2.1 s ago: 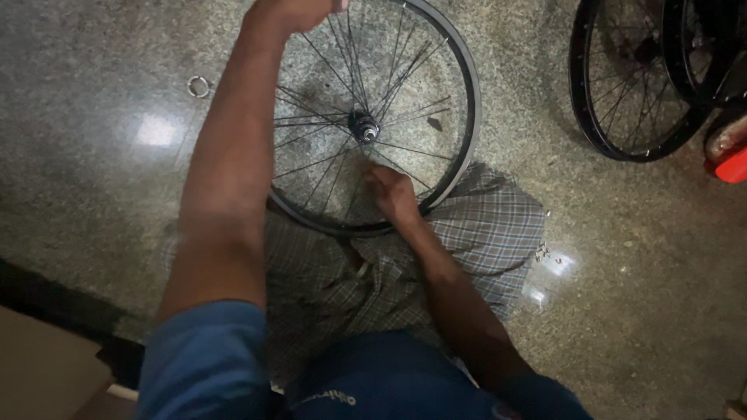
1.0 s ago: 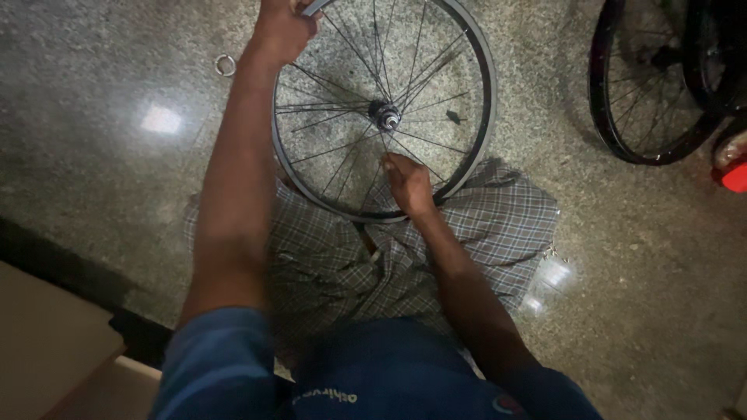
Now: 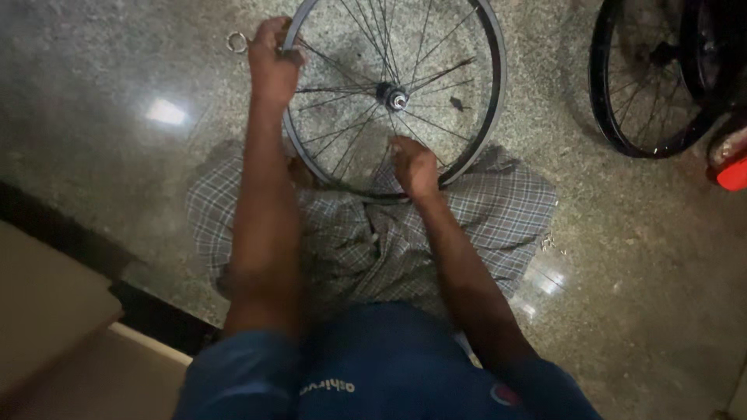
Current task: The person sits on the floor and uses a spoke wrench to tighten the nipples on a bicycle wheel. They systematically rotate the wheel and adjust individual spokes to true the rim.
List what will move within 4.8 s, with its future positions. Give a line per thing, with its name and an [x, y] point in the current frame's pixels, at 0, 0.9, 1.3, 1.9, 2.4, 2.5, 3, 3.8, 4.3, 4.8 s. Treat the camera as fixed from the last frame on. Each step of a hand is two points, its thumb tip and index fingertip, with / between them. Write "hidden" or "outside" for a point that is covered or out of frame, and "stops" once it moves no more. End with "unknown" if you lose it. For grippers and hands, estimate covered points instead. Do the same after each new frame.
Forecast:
bicycle wheel being laced: [392, 92] [390, 92] [390, 94] [394, 94] [396, 96] [397, 95] [393, 96] [391, 88] [396, 89] [416, 89]
left hand: [296, 51]/[287, 24] [278, 100]/[279, 85] [280, 106]/[278, 94] [303, 128]/[289, 133] [299, 129]/[289, 132] [301, 129]/[292, 134] [406, 152]/[400, 160] [411, 158]/[405, 160] [423, 168]/[418, 169] [441, 168]/[434, 164]
right hand: [397, 150]/[393, 145] [399, 143]/[394, 140] [398, 145]/[394, 141] [400, 145]/[396, 145] [400, 145]/[398, 146] [400, 145]/[398, 146] [404, 155]/[403, 155] [474, 154]/[480, 146] [481, 148]/[492, 134] [558, 260]/[585, 258]

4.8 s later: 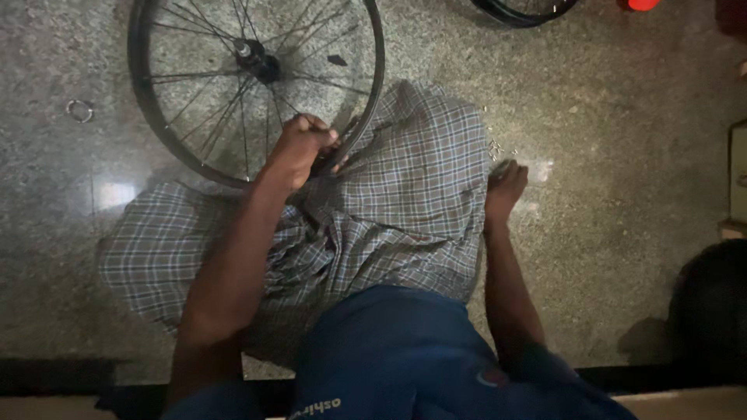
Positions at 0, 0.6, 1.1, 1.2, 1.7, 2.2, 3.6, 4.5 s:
bicycle wheel being laced: [259, 63] [251, 63] [244, 62] [242, 62] [233, 59] [227, 61] [212, 60] [219, 62]
handful of small spoke nipples: [495, 150] hidden hidden hidden hidden [521, 178] [344, 138] [346, 139]
left hand: [331, 134]/[322, 132] [329, 131]/[319, 125] [323, 131]/[314, 124] [322, 128]/[314, 121] [319, 124]/[308, 117] [315, 125]/[302, 116] [308, 120]/[295, 112] [312, 119]/[299, 111]
right hand: [494, 166]/[517, 153] [473, 125]/[496, 108] [461, 122]/[474, 99] [462, 144]/[469, 121] [487, 186]/[483, 174] [520, 178]/[519, 171] [331, 139]/[332, 137] [336, 137]/[335, 135]

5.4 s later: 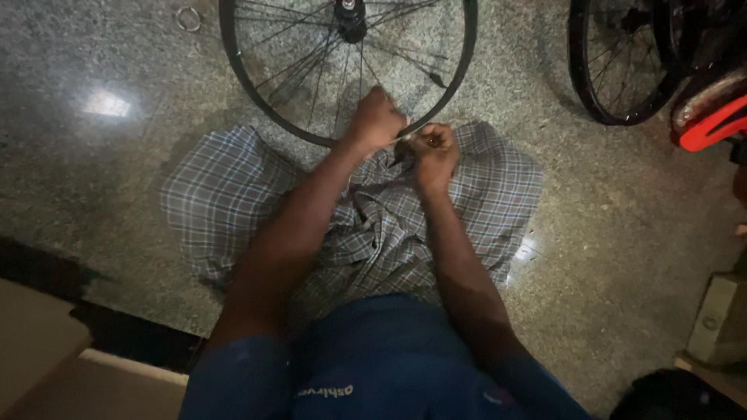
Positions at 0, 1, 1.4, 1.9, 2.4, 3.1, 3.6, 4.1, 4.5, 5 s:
handful of small spoke nipples: [432, 140] [429, 139] [428, 139] [427, 139] [449, 129] [479, 115] hidden hidden hidden hidden
left hand: [406, 117]/[393, 107] [401, 121]/[399, 126] [404, 121]/[401, 125] [406, 113]/[393, 122] [402, 122]/[395, 125] [393, 131]/[387, 131] [378, 122]/[365, 114] [388, 70]/[388, 72] [389, 50]/[375, 16] [396, 65]/[388, 47]
right hand: [413, 138]/[424, 134] [406, 136]/[410, 133] [405, 135]/[411, 133] [407, 135]/[410, 133] [455, 120]/[458, 113] [485, 104]/[488, 97] [470, 96]/[470, 95] [461, 95]/[459, 97] [454, 96]/[454, 96] [450, 95]/[451, 96]

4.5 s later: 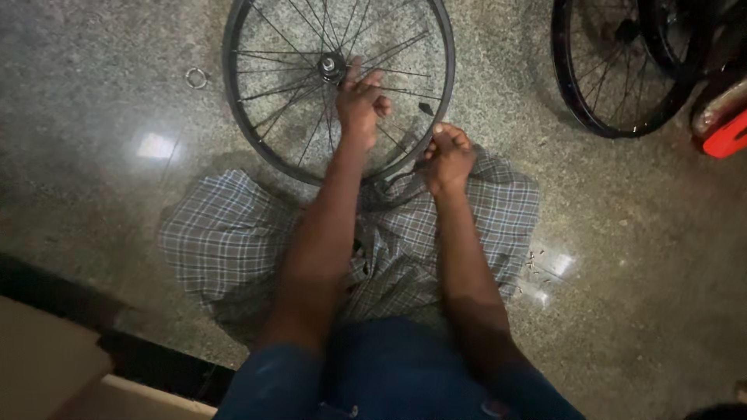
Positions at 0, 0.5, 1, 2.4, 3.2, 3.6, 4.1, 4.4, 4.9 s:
left hand: [376, 91]/[362, 63] [383, 104]/[375, 89] [379, 106]/[379, 102] [384, 158]/[376, 155] [404, 146]/[397, 135] [403, 147]/[397, 138] [402, 151]/[387, 141] [404, 154]/[401, 155] [401, 157]/[396, 160]
right hand: [438, 127]/[438, 128] [435, 127]/[436, 128] [432, 128]/[434, 129] [439, 136]/[438, 139] [414, 169]/[415, 166] [411, 170]/[414, 168] [412, 166]/[418, 161] [406, 169]/[412, 164] [406, 167]/[409, 163]

